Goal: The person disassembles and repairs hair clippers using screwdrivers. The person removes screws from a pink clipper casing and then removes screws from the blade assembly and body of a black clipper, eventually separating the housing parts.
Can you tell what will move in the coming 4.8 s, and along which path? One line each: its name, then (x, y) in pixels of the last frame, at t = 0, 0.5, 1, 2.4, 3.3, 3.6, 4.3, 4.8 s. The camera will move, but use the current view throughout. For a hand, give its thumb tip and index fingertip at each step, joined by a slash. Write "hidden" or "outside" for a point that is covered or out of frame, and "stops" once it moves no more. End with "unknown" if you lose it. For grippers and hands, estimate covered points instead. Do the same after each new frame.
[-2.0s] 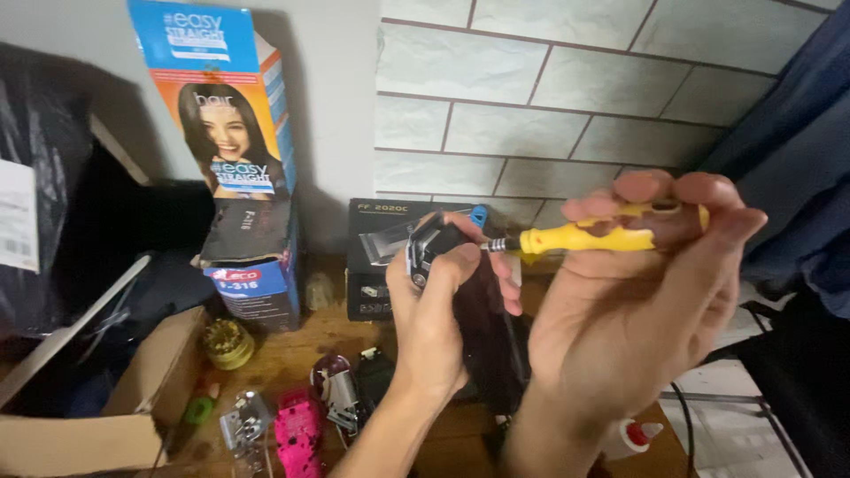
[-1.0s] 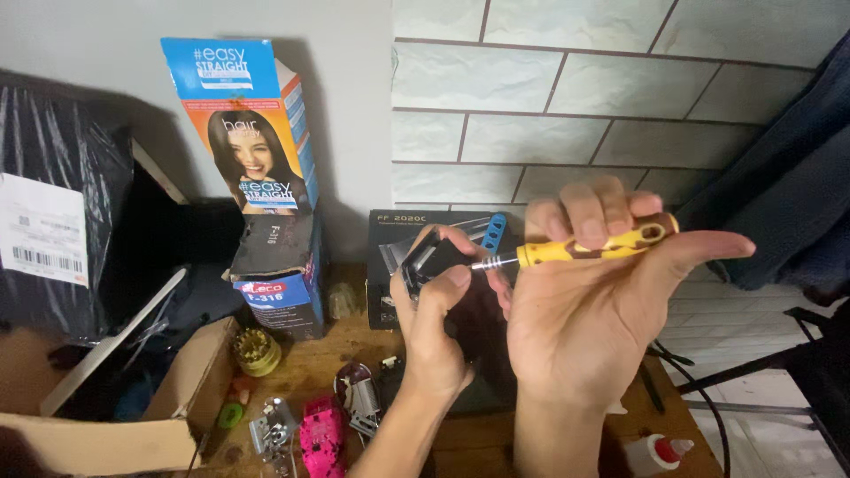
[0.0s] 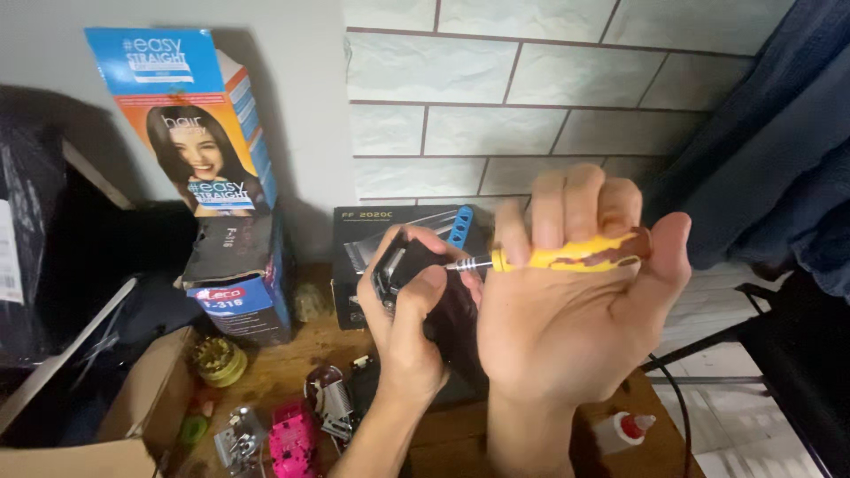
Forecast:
yellow and brown screwdriver: (551, 256) (559, 256) (567, 282) (561, 286) (550, 236) (543, 239) (528, 233) (531, 227)
left hand: (434, 280)/(440, 253) (436, 278)/(442, 250) (439, 281)/(443, 251) (428, 288)/(425, 256) (418, 281)/(421, 250) stops
right hand: (697, 224)/(606, 258) (747, 240)/(614, 273) (732, 229)/(634, 293) (706, 288)/(601, 251) (675, 262)/(609, 217) (660, 256)/(617, 201) (594, 240)/(620, 178) (584, 234)/(607, 179)

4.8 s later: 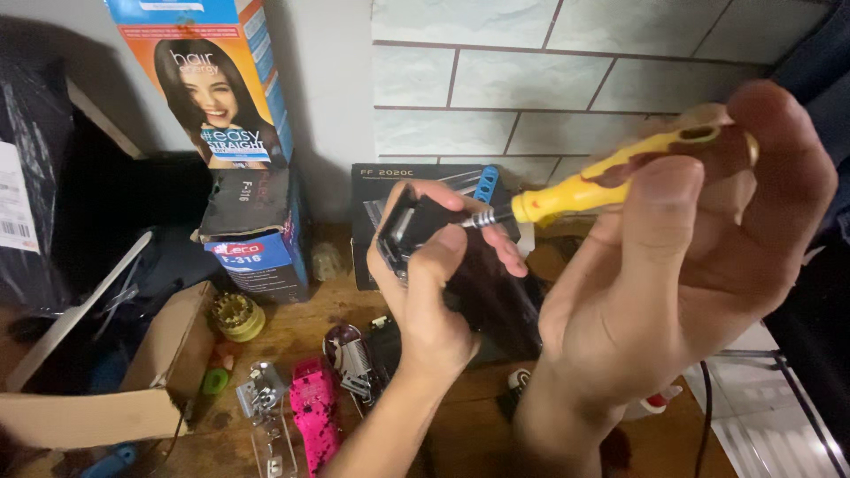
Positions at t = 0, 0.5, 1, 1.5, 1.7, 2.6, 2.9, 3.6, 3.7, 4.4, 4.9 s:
dark maroon-black hair clipper: (478, 279) (459, 284) (306, 415) (233, 440) (244, 413) (376, 373) (390, 369) (405, 371) (405, 369) (408, 378) (409, 371)
yellow and brown screwdriver: (604, 183) (670, 196) (491, 365) (389, 381) (420, 352) (564, 287) (496, 310) (499, 302) (497, 301) (502, 306) (537, 316)
left hand: (452, 238)/(455, 205) (428, 239)/(439, 203) (283, 375)/(299, 312) (196, 397)/(251, 307) (201, 389)/(260, 301) (358, 273)/(407, 277) (374, 279)/(421, 279) (391, 282)/(435, 278) stops
right hand: (678, 192)/(716, 124) (629, 222)/(674, 170) (371, 330)/(382, 291) (277, 343)/(266, 318) (309, 307)/(313, 288) (703, 330)/(662, 361) (668, 440)/(643, 410) (662, 414)/(646, 388) (658, 410)/(644, 391) (658, 418)/(643, 394) (637, 353)/(591, 329)

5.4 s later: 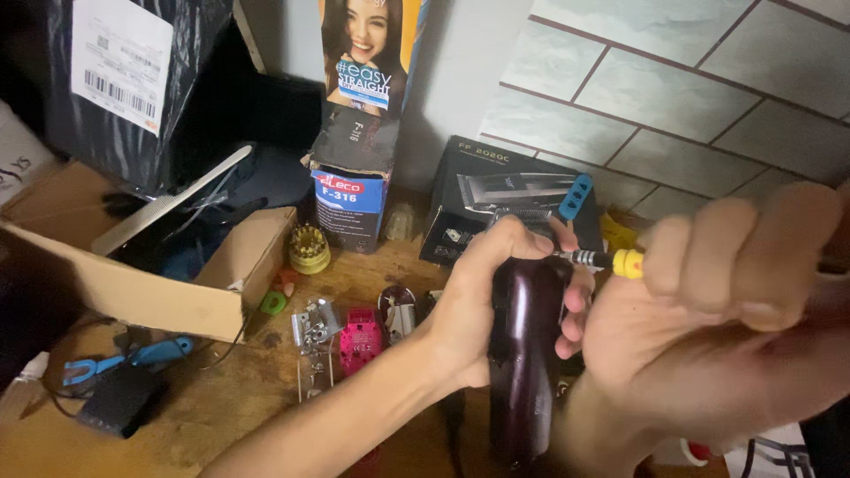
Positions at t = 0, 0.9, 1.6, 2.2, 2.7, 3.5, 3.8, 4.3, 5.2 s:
yellow and brown screwdriver: (637, 264) (676, 267) (702, 261) (683, 286) (697, 279) (678, 282) stops
left hand: (538, 239)/(571, 247) (529, 237)/(555, 241) (531, 242)/(553, 247) (534, 242)/(559, 248) (515, 227)/(542, 238) (532, 237)/(564, 250) (534, 240)/(565, 253) (534, 241)/(564, 250) (541, 229)/(568, 252)
right hand: (786, 306)/(712, 295) outside/(706, 292) outside/(721, 260) outside/(733, 311) outside/(797, 338) (811, 316)/(743, 326) (810, 311)/(746, 322) (812, 303)/(747, 315) (803, 301)/(729, 305)

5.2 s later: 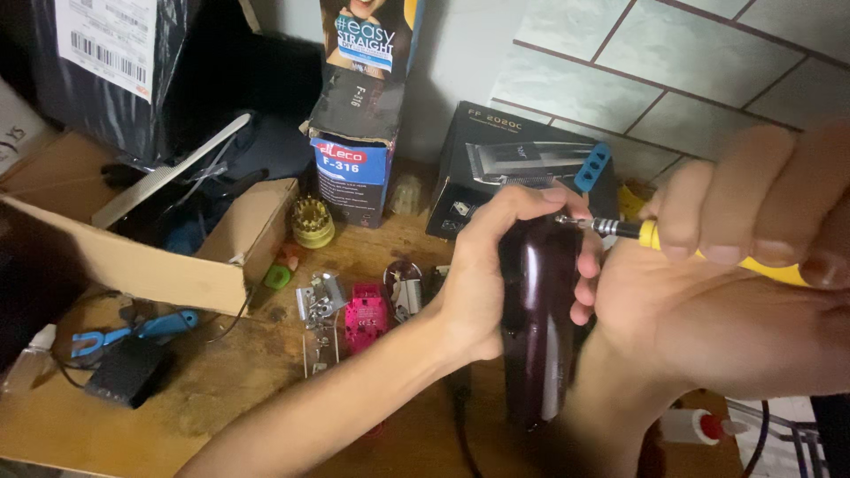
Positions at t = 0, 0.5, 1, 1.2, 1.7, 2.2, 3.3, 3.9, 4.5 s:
dark maroon-black hair clipper: (539, 305) (540, 307) (539, 310) (541, 309) (543, 310) (543, 309) outside outside outside
yellow and brown screwdriver: (697, 248) (699, 248) (696, 251) (656, 246) (666, 254) (676, 254) (326, 267) (393, 342) outside
left hand: (548, 192)/(578, 218) (550, 200)/(580, 217) (549, 211)/(578, 220) (554, 210)/(585, 223) (563, 208)/(590, 225) (557, 203)/(587, 222) outside/(170, 468) (239, 465)/(257, 446) (356, 449)/(365, 431)
right hand: (844, 264)/(757, 270) outside/(764, 270) (795, 247)/(694, 227) (745, 227)/(630, 231) (849, 297)/(772, 318) outside/(782, 308) (334, 236)/(343, 234) (421, 319)/(419, 322) outside

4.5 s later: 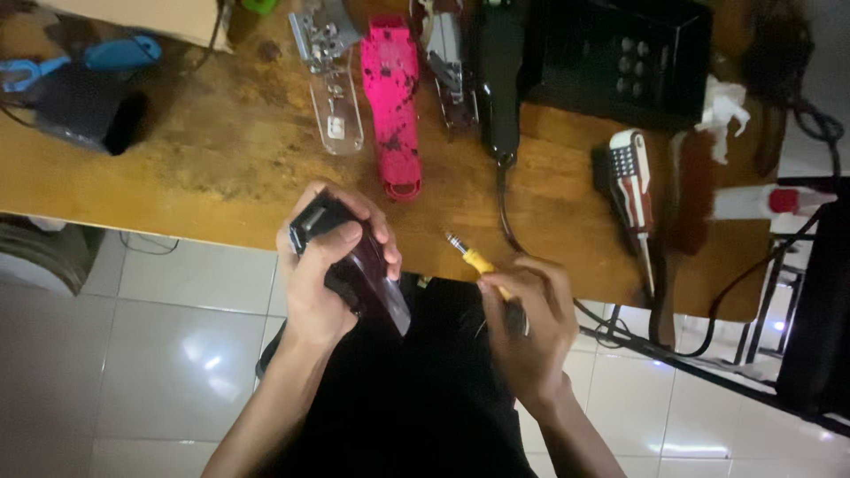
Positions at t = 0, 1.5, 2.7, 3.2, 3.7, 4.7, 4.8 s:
dark maroon-black hair clipper: (355, 266) (348, 289) (333, 284) (348, 259) (367, 265) (294, 304) (306, 306)
yellow and brown screwdriver: (483, 268) (469, 333) (457, 406) (452, 402) (459, 407) (426, 324) (425, 320)
left hand: (349, 231)/(357, 214) (286, 232)/(337, 225) (343, 250)/(330, 182) (391, 255)/(362, 197) (406, 251)/(387, 191) (263, 279)/(301, 217) (265, 276)/(304, 213)
right hand: (490, 280)/(498, 273) (449, 341)/(453, 304) (436, 400)/(432, 371) (434, 399)/(425, 371) (449, 414)/(425, 392) (411, 325)/(415, 299) (420, 323)/(424, 308)

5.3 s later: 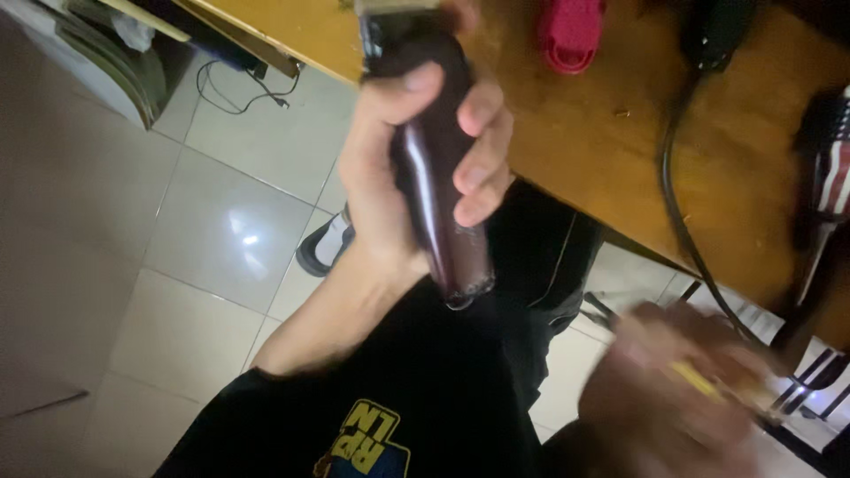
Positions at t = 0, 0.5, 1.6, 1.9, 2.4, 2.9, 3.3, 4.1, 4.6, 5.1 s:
dark maroon-black hair clipper: (433, 149) (500, 162) (543, 205) (550, 235) (622, 202) (637, 173) (652, 168) (654, 188) (615, 260) (608, 252)
yellow and brown screwdriver: (684, 374) (590, 365) (665, 450) (577, 383) (768, 440) (847, 358) outside outside (797, 471) (802, 466)
left hand: (423, 78)/(461, 50) (524, 94)/(544, 66) (580, 141)/(595, 102) (582, 177)/(595, 114) (661, 124)/(646, 134) (675, 95)/(676, 53) (686, 87)/(669, 106) (694, 119)/(678, 134) (650, 192)/(635, 183) (645, 175)/(645, 142)
right hand: (612, 301)/(608, 287) outside/(704, 460) outside outside outside/(821, 477) outside outside outside outside outside

